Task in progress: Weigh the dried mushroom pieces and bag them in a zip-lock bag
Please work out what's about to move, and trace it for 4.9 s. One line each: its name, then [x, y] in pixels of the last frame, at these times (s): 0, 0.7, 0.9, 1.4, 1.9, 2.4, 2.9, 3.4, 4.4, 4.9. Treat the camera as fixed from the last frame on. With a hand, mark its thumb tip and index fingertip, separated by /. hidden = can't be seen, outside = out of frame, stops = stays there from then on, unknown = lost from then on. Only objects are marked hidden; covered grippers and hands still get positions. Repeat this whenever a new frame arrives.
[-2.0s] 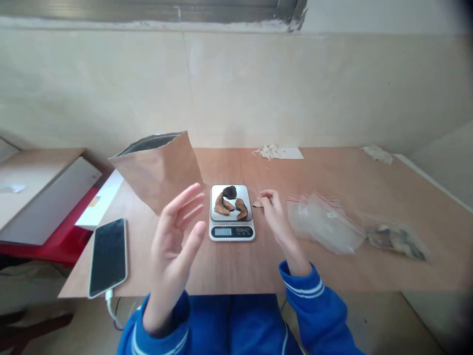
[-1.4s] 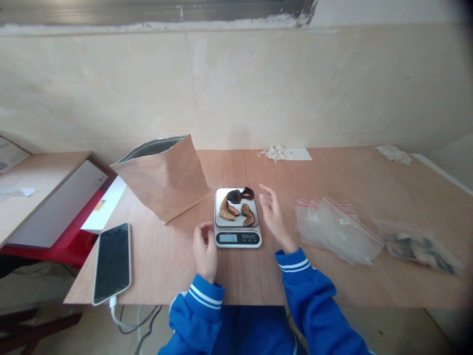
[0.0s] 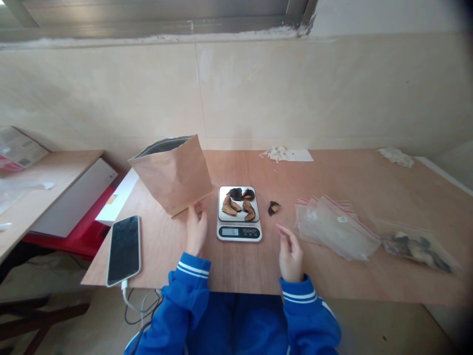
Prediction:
brown paper pouch: [174, 175] [174, 175] [174, 175] [182, 181] [188, 193] [189, 193] [191, 195] [196, 196] stops
curved brown mushroom piece: [249, 210] [249, 210] [249, 210] [249, 210] [245, 212] [265, 209] [274, 238] stops
left hand: [204, 210]/[201, 202] [154, 181]/[147, 171] [129, 161]/[108, 147] [158, 177]/[154, 189] [166, 202]/[166, 193] [166, 202]/[165, 194] [165, 203]/[165, 195] [169, 208]/[169, 198] [177, 213]/[176, 203] [180, 211]/[180, 201]
right hand: [284, 235]/[277, 227] [282, 235]/[274, 233] [282, 235]/[273, 233] [247, 236]/[233, 225] [242, 209]/[237, 206] [265, 215]/[269, 210] [269, 212]/[271, 202] [273, 216]/[265, 208] [213, 220]/[188, 228] unknown

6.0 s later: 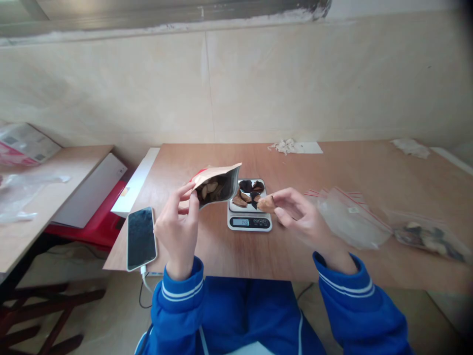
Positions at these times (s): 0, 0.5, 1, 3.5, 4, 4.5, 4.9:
brown paper pouch: [216, 184] [217, 185] [219, 185] [212, 185] [187, 165] stops
left hand: [192, 194]/[191, 186] [193, 196]/[192, 188] [195, 196]/[194, 188] [202, 204]/[197, 192] [154, 153]/[158, 157] [172, 181]/[152, 176] [266, 233]/[270, 234]
right hand: [272, 208]/[270, 202] [265, 200]/[261, 201] [269, 196]/[269, 195] [201, 196]/[202, 200] [323, 186]/[318, 188] [367, 203]/[373, 203] [355, 210]/[356, 209]

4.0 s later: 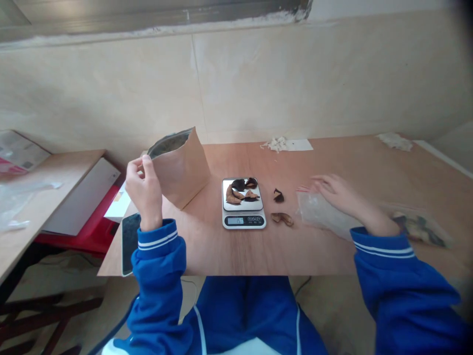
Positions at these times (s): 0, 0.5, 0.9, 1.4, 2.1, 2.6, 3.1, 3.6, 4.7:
clear zip-lock bag: [338, 216] [351, 209] [342, 202] [228, 229] [254, 251] [229, 242] stops
tan and black mushroom piece: [251, 196] [251, 196] [251, 196] [251, 196] [251, 196] [251, 196] [252, 196] [226, 217] [226, 228]
left hand: [145, 156]/[149, 160] [165, 184]/[144, 179] [258, 230]/[262, 231] [234, 228]/[243, 235] [244, 237]/[244, 254] [216, 225]/[218, 243] [217, 225]/[221, 238] stops
right hand: [313, 182]/[308, 184] [355, 196]/[360, 196] [340, 203]/[341, 203] [242, 239]/[237, 234] [266, 230]/[266, 236] [258, 204]/[252, 196] [253, 198]/[251, 197] [232, 219]/[230, 218] [231, 206]/[232, 203]

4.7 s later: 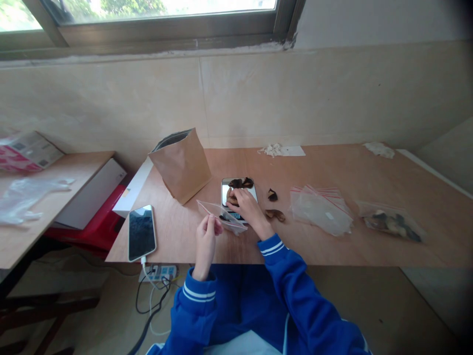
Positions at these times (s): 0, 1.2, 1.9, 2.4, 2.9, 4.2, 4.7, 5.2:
clear zip-lock bag: [223, 217] [225, 217] [224, 218] [221, 222] [219, 222] [243, 227] [243, 226] [245, 229]
dark brown mushroom piece: [248, 182] [246, 184] [225, 197] hidden hidden hidden hidden hidden
black mushroom piece: [236, 182] [233, 185] [220, 195] [217, 203] hidden hidden hidden hidden
large tan mushroom piece: [231, 197] [236, 189] [225, 206] hidden hidden hidden hidden hidden
left hand: [214, 213]/[219, 227] [216, 213]/[221, 227] [217, 212]/[221, 226] [216, 215]/[220, 224] [211, 220]/[218, 225] [223, 216]/[224, 213] [220, 215]/[222, 213] [223, 217]/[225, 218]
right hand: [229, 202]/[230, 199] [229, 188]/[230, 179] [218, 187]/[215, 195] [209, 206]/[213, 207] [215, 214]/[216, 220] [266, 216]/[264, 216] [272, 216]/[265, 212] [273, 217]/[268, 216]

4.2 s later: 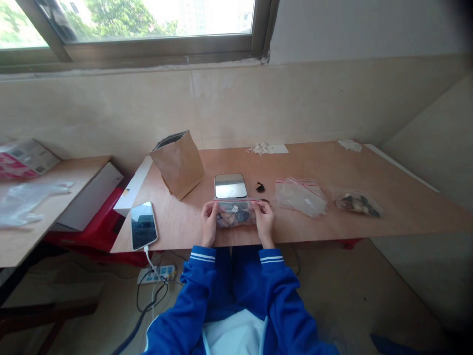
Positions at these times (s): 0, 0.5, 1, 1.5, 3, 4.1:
left hand: [217, 204]/[217, 204] [214, 204]/[216, 204] [217, 206]/[218, 208] [220, 208]/[221, 209] [224, 212]/[227, 210] [211, 209]/[218, 212]
right hand: [254, 203]/[253, 205] [259, 203]/[254, 201] [260, 203]/[256, 204] [255, 203]/[254, 204] [231, 209]/[231, 213] [242, 209]/[241, 214]

